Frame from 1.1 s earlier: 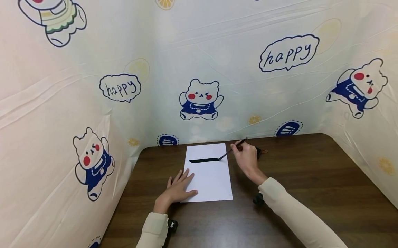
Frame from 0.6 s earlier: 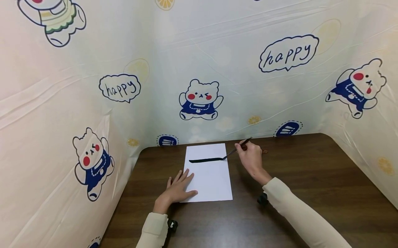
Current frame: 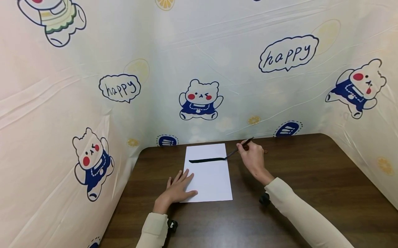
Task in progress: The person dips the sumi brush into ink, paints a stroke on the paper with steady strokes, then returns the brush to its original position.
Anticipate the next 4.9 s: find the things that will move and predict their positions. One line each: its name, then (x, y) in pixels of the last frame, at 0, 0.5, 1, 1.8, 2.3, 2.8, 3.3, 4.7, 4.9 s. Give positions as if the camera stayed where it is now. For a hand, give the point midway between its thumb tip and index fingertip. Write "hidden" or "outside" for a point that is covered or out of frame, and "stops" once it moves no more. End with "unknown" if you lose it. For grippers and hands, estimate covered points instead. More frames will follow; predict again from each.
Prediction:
dark thin sumi brush: (239, 148) (240, 148) (242, 148) (249, 143) (255, 140) (264, 137) (272, 134) (279, 142) (277, 149)
right hand: (233, 145) (234, 145) (236, 144) (245, 139) (251, 136) (260, 133) (269, 130) (270, 142) (267, 149)

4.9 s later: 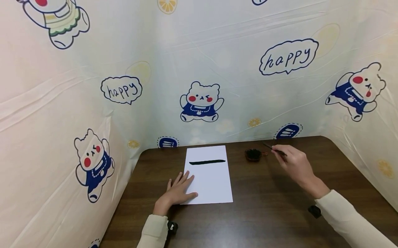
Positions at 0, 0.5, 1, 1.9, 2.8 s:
dark thin sumi brush: (278, 151) (269, 159) (267, 166) (266, 171) (266, 172)
right hand: (268, 151) (264, 164) (262, 172) (263, 176) (263, 181)

